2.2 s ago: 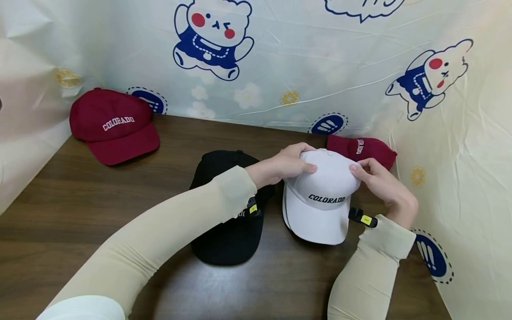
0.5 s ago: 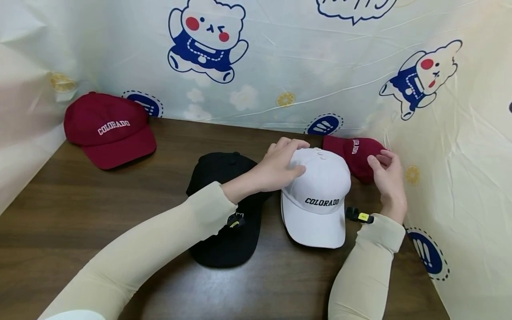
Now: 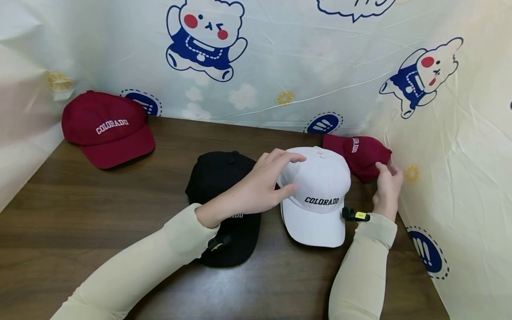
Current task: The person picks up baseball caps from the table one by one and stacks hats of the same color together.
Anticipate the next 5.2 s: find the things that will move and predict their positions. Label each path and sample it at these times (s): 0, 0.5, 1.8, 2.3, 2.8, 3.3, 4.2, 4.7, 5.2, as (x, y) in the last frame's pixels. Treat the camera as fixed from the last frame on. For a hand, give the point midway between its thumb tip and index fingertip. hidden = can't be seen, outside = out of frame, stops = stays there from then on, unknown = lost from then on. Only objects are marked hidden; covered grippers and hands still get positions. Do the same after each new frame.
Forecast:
maroon baseball cap: (361, 155) (360, 155) (362, 163) (371, 162) (386, 146) (347, 133) (257, 173) (232, 195) (219, 211)
left hand: (295, 173) (293, 185) (282, 175) (277, 168) (264, 153) (221, 120) (205, 136) (203, 156) (182, 179)
right hand: (378, 161) (369, 166) (367, 161) (378, 152) (406, 135) (374, 118) (287, 148) (261, 171) (249, 179)

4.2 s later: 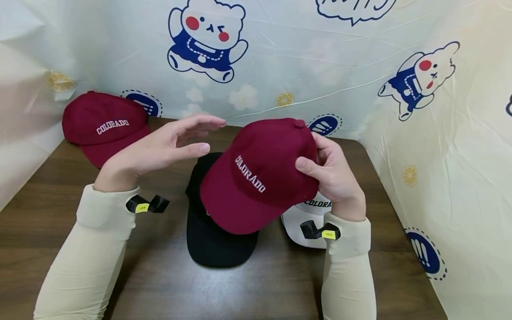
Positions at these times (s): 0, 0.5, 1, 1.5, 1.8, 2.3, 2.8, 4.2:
maroon baseball cap: (260, 173) (236, 195) (222, 210) (190, 192) (164, 184) (132, 173) (126, 187) (126, 196)
left hand: (206, 137) (204, 156) (184, 179) (147, 163) (127, 152) (84, 146) (85, 160) (70, 120)
right hand: (288, 149) (262, 171) (251, 180) (230, 170) (203, 156) (157, 144) (149, 157) (179, 145)

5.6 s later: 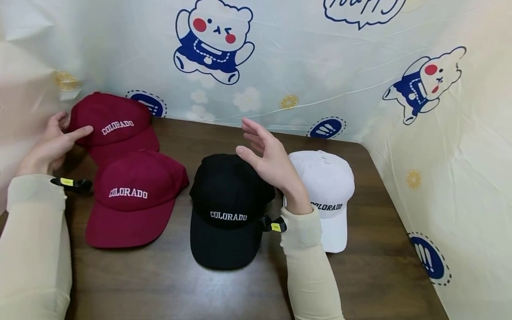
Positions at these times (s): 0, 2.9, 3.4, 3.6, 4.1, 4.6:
maroon baseball cap: (114, 127) hidden (151, 171) (148, 178) (141, 184) (107, 177)
left hand: (70, 118) (72, 92) (108, 141) (110, 149) (111, 142) (90, 135)
right hand: (232, 133) (218, 135) (194, 149) (188, 162) (183, 168) (157, 151)

